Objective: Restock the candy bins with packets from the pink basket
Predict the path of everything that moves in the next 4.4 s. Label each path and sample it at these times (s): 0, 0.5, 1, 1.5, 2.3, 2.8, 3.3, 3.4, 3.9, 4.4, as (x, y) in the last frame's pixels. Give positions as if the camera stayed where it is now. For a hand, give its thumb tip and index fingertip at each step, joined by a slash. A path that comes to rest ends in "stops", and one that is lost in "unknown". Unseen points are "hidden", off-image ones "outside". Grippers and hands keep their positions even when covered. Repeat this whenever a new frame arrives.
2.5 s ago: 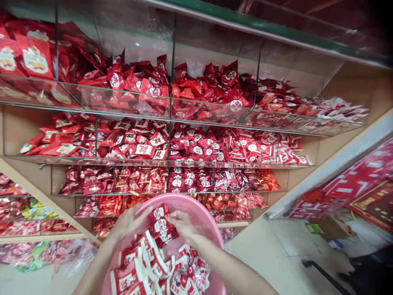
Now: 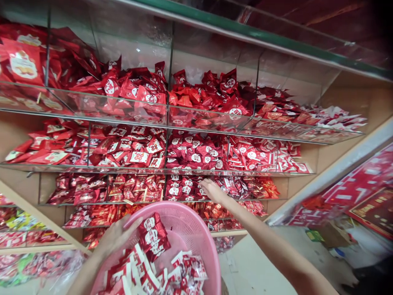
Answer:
pink plastic basket: (158, 254) (159, 254) (159, 255) (158, 255) (156, 262) (159, 263) (160, 270) stops
red and white candy packet: hidden hidden hidden hidden (202, 194) (184, 208) hidden hidden hidden hidden
left hand: (139, 221)/(135, 218) (140, 221)/(133, 216) (140, 222)/(136, 216) (139, 221)/(134, 217) (142, 220)/(136, 219) (146, 218)/(140, 213) (146, 218)/(143, 215) stops
right hand: (204, 187)/(198, 186) (188, 192)/(187, 186) (189, 190)/(190, 186) (199, 185)/(196, 184) (200, 201)/(197, 188) (181, 219)/(176, 200) (156, 231)/(150, 219) (155, 231)/(151, 222) (153, 232)/(152, 222) (152, 236)/(150, 218)

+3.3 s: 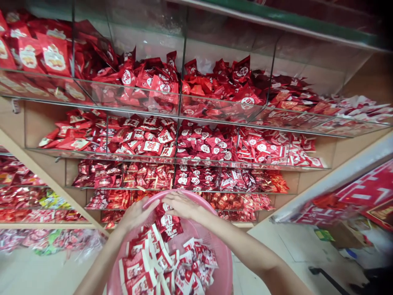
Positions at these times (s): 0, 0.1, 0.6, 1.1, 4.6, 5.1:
pink plastic basket: (170, 247) (170, 249) (171, 250) (171, 249) (153, 238) (171, 240)
left hand: (157, 202)/(154, 200) (157, 203)/(153, 200) (159, 204)/(155, 200) (158, 204)/(156, 200) (150, 195)/(150, 196) (167, 193)/(169, 195)

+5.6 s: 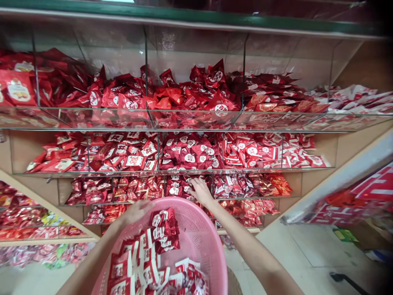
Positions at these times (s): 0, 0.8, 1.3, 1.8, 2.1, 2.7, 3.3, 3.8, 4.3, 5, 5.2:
pink plastic basket: (163, 251) (157, 248) (155, 250) (154, 252) (153, 253) (149, 256) (150, 257) (147, 263) (146, 269) (146, 274) (145, 274)
left hand: (157, 203)/(156, 204) (149, 203)/(153, 202) (145, 204)/(146, 204) unknown
right hand: (189, 189)/(188, 184) (186, 191)/(186, 184) (188, 189)/(184, 181) (189, 191)/(185, 183) (182, 182)/(180, 178) (175, 180)/(174, 179) (177, 178)/(176, 178) (189, 181)/(190, 178) (156, 246)/(149, 237) (158, 269)/(153, 263) (160, 265)/(153, 266)

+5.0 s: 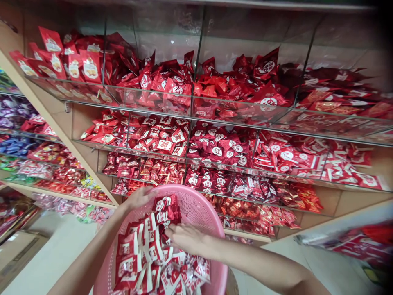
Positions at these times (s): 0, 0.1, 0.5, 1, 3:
pink plastic basket: (163, 243) (162, 243) (165, 239) (164, 233) (162, 230)
right hand: (173, 242)/(169, 236) (175, 240)/(169, 239) (167, 243)/(168, 233) (196, 171)/(194, 170) (209, 163)/(206, 161)

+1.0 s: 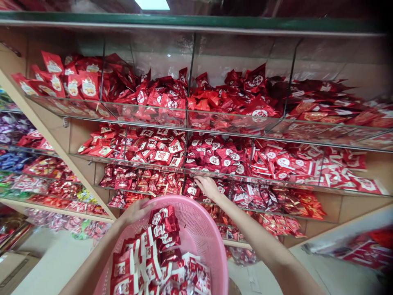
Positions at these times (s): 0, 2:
right hand: (195, 181)/(192, 179) (207, 171)/(205, 169)

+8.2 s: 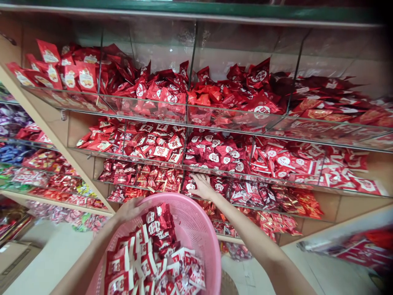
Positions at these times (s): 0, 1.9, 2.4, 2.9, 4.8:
right hand: (189, 190)/(189, 175) (159, 262)/(150, 235) (160, 257)/(152, 229) (169, 223)/(165, 201) (178, 252)/(178, 247)

